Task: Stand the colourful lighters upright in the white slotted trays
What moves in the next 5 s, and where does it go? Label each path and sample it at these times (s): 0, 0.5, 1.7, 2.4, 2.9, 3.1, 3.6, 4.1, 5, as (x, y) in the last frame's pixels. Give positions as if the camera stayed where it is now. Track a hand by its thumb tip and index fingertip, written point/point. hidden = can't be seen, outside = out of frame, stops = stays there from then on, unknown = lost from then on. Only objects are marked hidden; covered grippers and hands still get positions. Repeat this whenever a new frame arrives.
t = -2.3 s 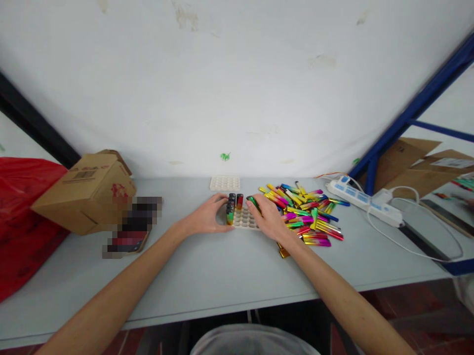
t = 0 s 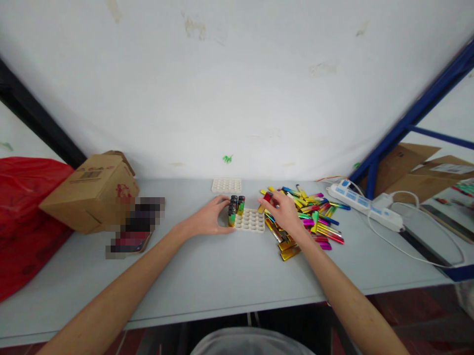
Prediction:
red and gold lighter: (267, 199) (258, 201) (257, 211) (257, 208) (249, 212) (245, 210) (242, 210) stops
right hand: (258, 197)/(267, 207) (251, 198)/(255, 209) (252, 195)/(257, 221) (256, 193)/(247, 212) (245, 204)/(248, 211) (243, 204)/(245, 211) (238, 211)/(242, 210) (271, 201)/(270, 203) (266, 195)/(265, 195)

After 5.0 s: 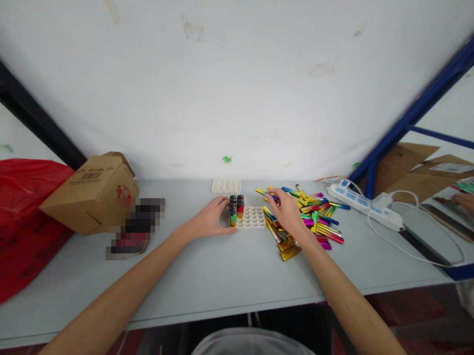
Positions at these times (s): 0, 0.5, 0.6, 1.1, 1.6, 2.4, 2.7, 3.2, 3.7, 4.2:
blue and gold lighter: (275, 199) (266, 200) (264, 201) (261, 203) (263, 209) (262, 210) (262, 210) (252, 215) (246, 214) (240, 213)
right hand: (266, 195)/(265, 195) (263, 193)/(257, 201) (263, 193)/(255, 198) (253, 198)/(259, 212) (253, 207)/(263, 217) (251, 207)/(262, 218) (251, 207)/(261, 217) (247, 205)/(253, 217) (238, 212)/(247, 221) (246, 206)/(248, 212)

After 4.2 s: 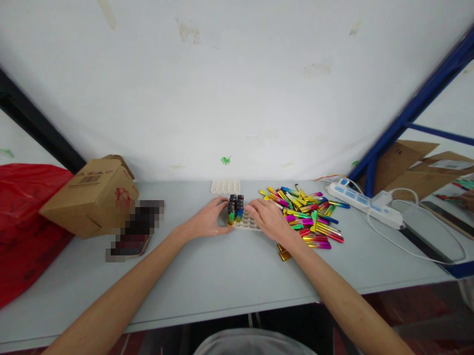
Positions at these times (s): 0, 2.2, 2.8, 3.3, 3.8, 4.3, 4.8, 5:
silver and gold lighter: hidden (258, 207) (259, 210) (259, 211) (259, 211) (259, 210) (255, 209) (249, 218)
right hand: (245, 207)/(247, 212) (256, 193)/(260, 218) (255, 199)/(261, 218) (254, 195)/(260, 219) (254, 197)/(260, 218) (255, 197)/(259, 218) (251, 201)/(250, 212) (243, 212)/(249, 218)

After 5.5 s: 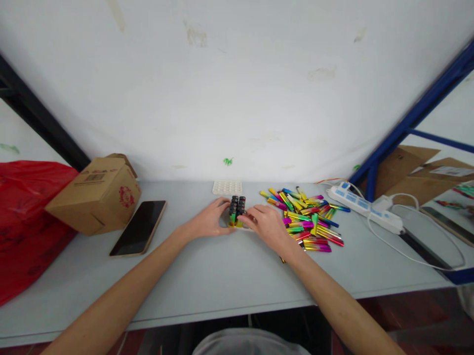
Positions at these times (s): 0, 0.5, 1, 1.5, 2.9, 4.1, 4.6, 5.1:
magenta and gold lighter: hidden hidden hidden (280, 202) (263, 211) (262, 208) (255, 208) (247, 209)
right hand: (237, 219)/(245, 221) (268, 211)/(273, 214) (269, 214)/(270, 213) (269, 202)/(265, 203) (252, 210)/(261, 219) (250, 205)/(257, 214) (249, 203)/(257, 214) (244, 212)/(247, 213)

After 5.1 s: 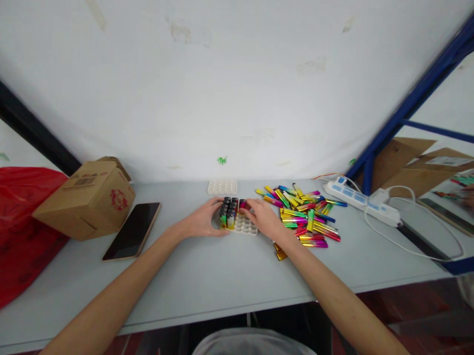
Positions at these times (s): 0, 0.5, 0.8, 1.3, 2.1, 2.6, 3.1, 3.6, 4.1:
magenta and gold lighter: hidden hidden (276, 195) (265, 191) (260, 193) (262, 199) (264, 200) (264, 201) (250, 208)
left hand: (227, 233)/(231, 208) (233, 234)/(232, 207) (231, 230)/(232, 206) (233, 229)/(231, 205) (234, 226)/(231, 200) (235, 227)/(231, 202) (234, 230)/(231, 204) stops
right hand: (240, 211)/(243, 212) (271, 201)/(268, 198) (271, 196)/(269, 193) (262, 189)/(261, 188) (250, 186)/(254, 199) (253, 200)/(262, 207) (251, 196)/(264, 208) (252, 198)/(262, 208) (245, 204)/(256, 213)

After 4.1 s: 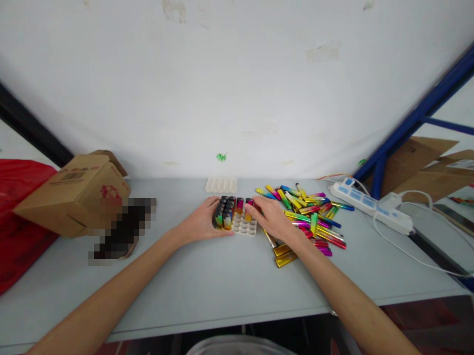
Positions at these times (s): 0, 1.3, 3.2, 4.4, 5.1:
magenta and gold lighter: (248, 209) (238, 211) stops
silver and gold lighter: (270, 237) (270, 237) hidden (258, 208) (258, 207)
right hand: (243, 204)/(255, 214) (259, 223)/(261, 217) unknown

